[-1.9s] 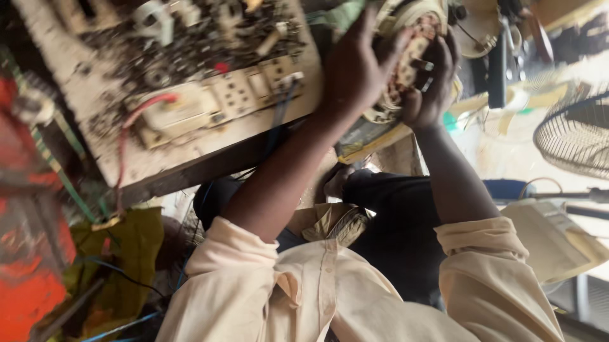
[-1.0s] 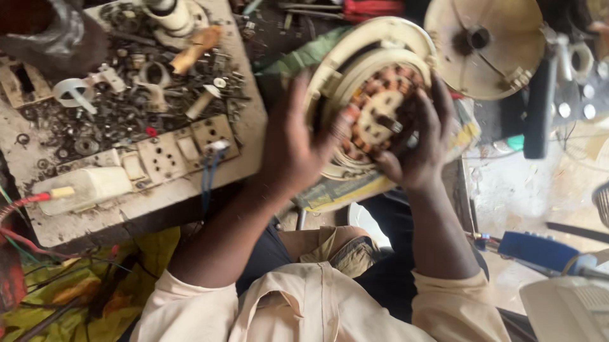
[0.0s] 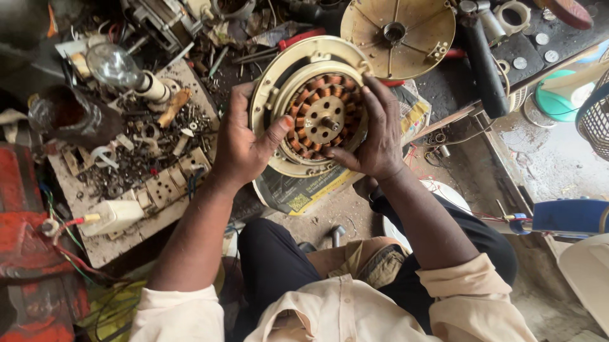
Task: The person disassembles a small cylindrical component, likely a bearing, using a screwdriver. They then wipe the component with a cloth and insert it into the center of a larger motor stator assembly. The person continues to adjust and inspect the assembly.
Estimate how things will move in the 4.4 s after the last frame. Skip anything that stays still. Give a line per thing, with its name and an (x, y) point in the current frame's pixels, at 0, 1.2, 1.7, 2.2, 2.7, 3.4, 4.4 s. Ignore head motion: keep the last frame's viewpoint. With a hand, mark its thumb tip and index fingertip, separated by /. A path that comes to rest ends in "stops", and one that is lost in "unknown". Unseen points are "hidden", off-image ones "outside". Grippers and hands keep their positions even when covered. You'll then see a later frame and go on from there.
cream fan motor housing with copper stator: (312, 107) (307, 103) (304, 103) (304, 102) (300, 107) stops
left hand: (287, 121)/(271, 90) (283, 110)/(264, 89) (280, 110)/(260, 88) (268, 101)/(266, 86) (273, 103)/(265, 88) (269, 103)/(264, 83) (262, 105)/(255, 78)
right hand: (325, 153)/(368, 86) (327, 142)/(351, 86) (327, 144)/(351, 88) (337, 121)/(299, 107) (305, 147)/(325, 72) (323, 117)/(278, 118) (324, 149)/(325, 95)

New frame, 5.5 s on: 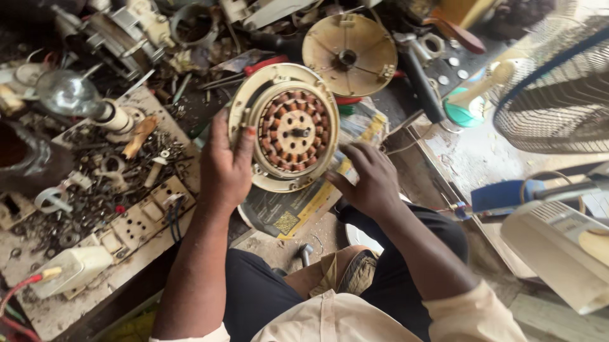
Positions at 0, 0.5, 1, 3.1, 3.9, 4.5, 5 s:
cream fan motor housing with copper stator: (285, 127) (283, 129) (269, 149) (274, 130) (280, 132) (282, 142) (282, 142)
small steel ball bearing: hidden hidden hidden hidden (29, 165) (310, 210) (329, 228)
left hand: (249, 128)/(239, 106) (259, 127)/(233, 103) (274, 147)/(220, 116) unknown
right hand: (325, 174)/(340, 144) (317, 163)/(339, 112) (298, 163)/(310, 113) (296, 161)/(315, 114) (300, 160)/(320, 113) (309, 228)/(322, 203) (344, 238)/(338, 209)

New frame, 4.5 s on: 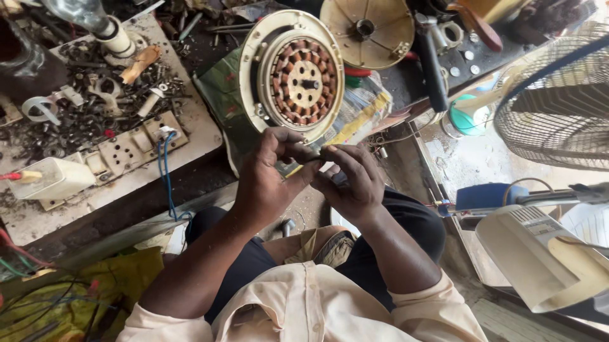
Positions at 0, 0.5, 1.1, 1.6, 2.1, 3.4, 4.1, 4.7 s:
small steel ball bearing: (317, 154) (333, 174) (324, 196) (316, 208) (312, 212) (286, 198) (307, 204) (298, 201)
left hand: (318, 168)/(302, 142) (327, 198)/(327, 173) (313, 220)/(321, 196) (309, 225)/(316, 192) (307, 219)/(308, 201) (287, 205)/(283, 175) (307, 211)/(304, 181) (299, 206)/(294, 174)
right hand: (312, 173)/(331, 147) (345, 188)/(343, 161) (326, 194)/(325, 184) (308, 222)/(321, 193) (312, 222)/(313, 198) (303, 279)/(322, 210) (306, 273)/(334, 201) (307, 275)/(341, 211)

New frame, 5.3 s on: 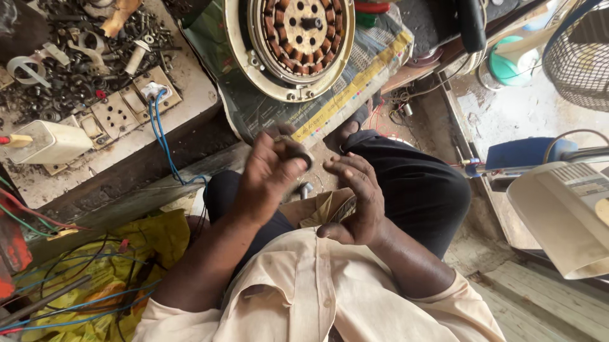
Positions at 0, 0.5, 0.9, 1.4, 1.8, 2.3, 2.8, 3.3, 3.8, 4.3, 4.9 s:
small steel ball bearing: (300, 158) (284, 156) (326, 179) (332, 173) (327, 170) (325, 172) (303, 164) (288, 167) (282, 159) (290, 169) (294, 170)
green-handled screwdriver: (364, 20) (364, 20) (364, 20) hidden hidden hidden hidden (373, 34) (379, 167) (337, 194) (345, 193)
left hand: (299, 165)/(294, 131) (290, 163)/(281, 130) (320, 182)/(313, 153) (318, 181)/(325, 171) (314, 175)/(321, 171) (313, 178)/(320, 172) (288, 165)/(299, 159) (269, 160)/(283, 159) (264, 158)/(290, 141) (272, 169)/(301, 155) (278, 169)/(300, 164)
right hand: (316, 236)/(345, 171) (313, 227)/(338, 177) (320, 188)/(351, 156) (327, 190)/(361, 147) (326, 190)/(357, 144) (325, 185)/(353, 146) (374, 84)/(390, 60) (376, 41)/(380, 17) (385, 176)/(384, 168) (339, 214)/(334, 192) (341, 215)/(331, 195)

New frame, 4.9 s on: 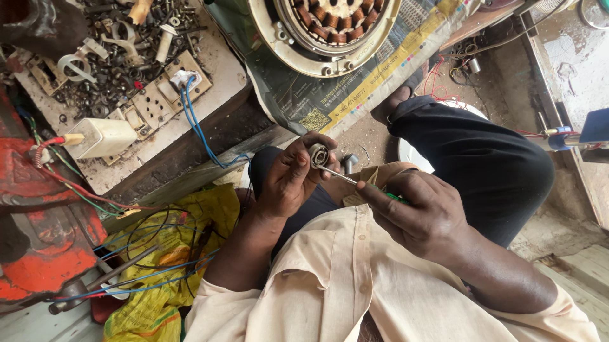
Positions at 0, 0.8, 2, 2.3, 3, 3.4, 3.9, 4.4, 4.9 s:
small steel ball bearing: (319, 156) (324, 151) (330, 149) (328, 148) (324, 140) (327, 139) (330, 145) (325, 149) (331, 157)
green-handled screwdriver: (373, 189) (366, 186) (375, 188) (376, 192) (384, 175) (380, 168) (379, 169) (380, 171) (386, 170)
left hand: (300, 156)/(325, 148) (309, 161)/(316, 146) (321, 164)/(323, 142) (324, 166)/(323, 145) (318, 156)/(323, 134) (324, 156)/(324, 133) (314, 151)/(327, 137) (307, 145)/(325, 146) (315, 145)/(332, 155)
right hand: (372, 206)/(359, 186) (360, 199)/(356, 181) (369, 209)/(362, 182) (368, 213)/(363, 185) (377, 193)/(373, 170) (370, 184)/(369, 162) (367, 181)/(366, 160) (373, 184)/(366, 165) (392, 195)/(375, 172)

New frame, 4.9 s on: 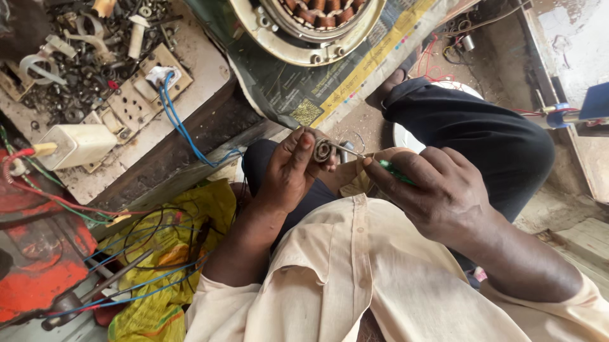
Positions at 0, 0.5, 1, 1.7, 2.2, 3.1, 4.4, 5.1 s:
small steel ball bearing: (322, 150) (315, 150) (318, 140) (313, 128) (320, 133) (324, 146) (326, 146) (322, 138)
green-handled screwdriver: (378, 164) (400, 150) (390, 164) (373, 159) (371, 158) (373, 180) (369, 180) (363, 175)
left hand: (303, 138)/(323, 148) (295, 137)/(316, 148) (302, 140)/(320, 124) (298, 130)/(311, 121) (309, 141)/(317, 129) (304, 145)/(323, 144) (309, 153)/(322, 141) (319, 155)/(321, 136)
right hand: (386, 188)/(367, 165) (392, 162)/(393, 150) (389, 171)/(383, 158) (375, 173)/(363, 152) (372, 170)/(361, 151) (370, 191)/(361, 176) (368, 186)/(361, 170) (359, 190)/(354, 169)

